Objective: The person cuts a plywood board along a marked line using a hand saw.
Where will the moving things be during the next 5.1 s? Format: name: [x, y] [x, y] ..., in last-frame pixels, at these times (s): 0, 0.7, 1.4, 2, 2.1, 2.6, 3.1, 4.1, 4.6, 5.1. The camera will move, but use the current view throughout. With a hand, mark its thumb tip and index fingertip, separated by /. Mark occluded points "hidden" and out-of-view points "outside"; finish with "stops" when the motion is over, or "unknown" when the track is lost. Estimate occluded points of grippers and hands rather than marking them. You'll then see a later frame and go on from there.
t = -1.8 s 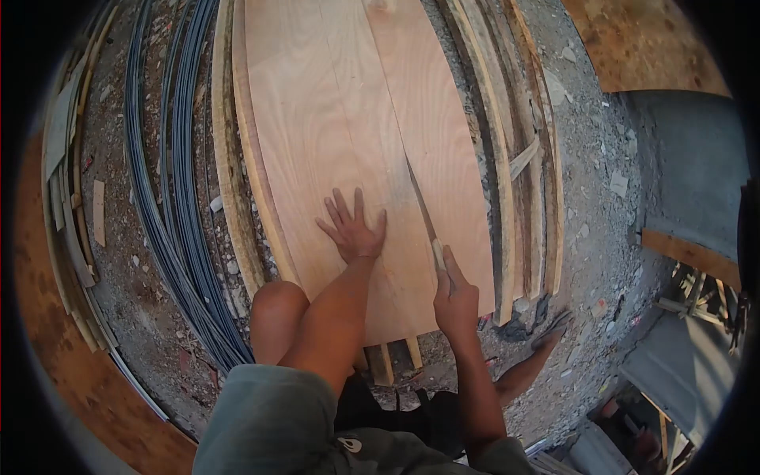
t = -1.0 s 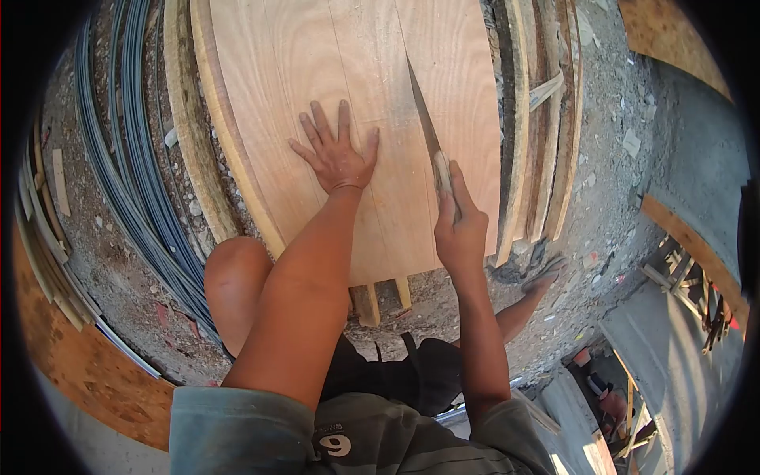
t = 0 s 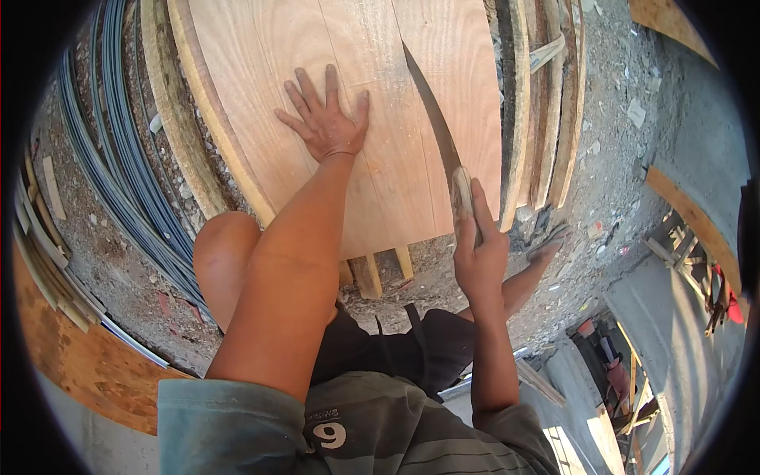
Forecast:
hand saw with pale handle: [452, 163] [425, 94] [453, 192] [456, 209] [442, 155] [442, 163] [443, 170] [446, 203] [450, 217] [454, 227]
right hand: [466, 211]/[473, 176] [440, 147]/[447, 120] [463, 232]/[470, 198] [464, 242]/[472, 210] [451, 188]/[457, 158] [451, 198]/[457, 168] [451, 206]/[457, 176] [453, 242]/[460, 211] [456, 252]/[464, 224] [466, 272]/[476, 245]

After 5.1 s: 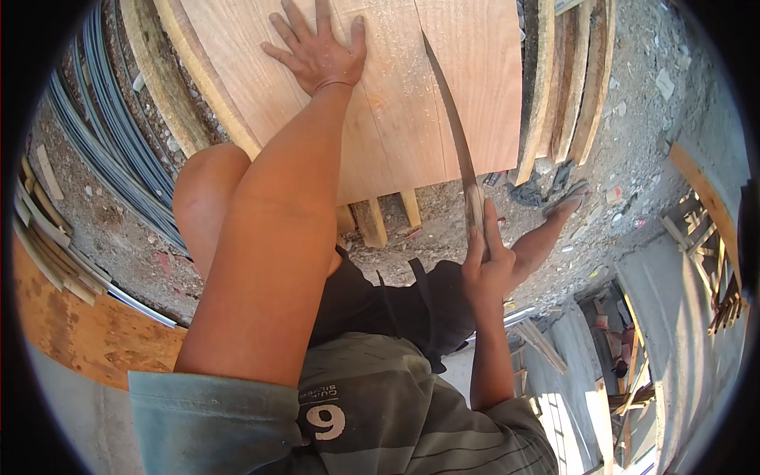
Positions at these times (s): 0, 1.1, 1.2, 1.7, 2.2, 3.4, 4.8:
hand saw with pale handle: [465, 169] [449, 155] [446, 154] [438, 93] [454, 124] [454, 117] [462, 161]
right hand: [478, 222]/[491, 191] [457, 219]/[466, 187] [452, 211]/[460, 178] [452, 149]/[457, 117] [458, 171]/[462, 141] [456, 168]/[464, 137] [462, 206]/[470, 177]

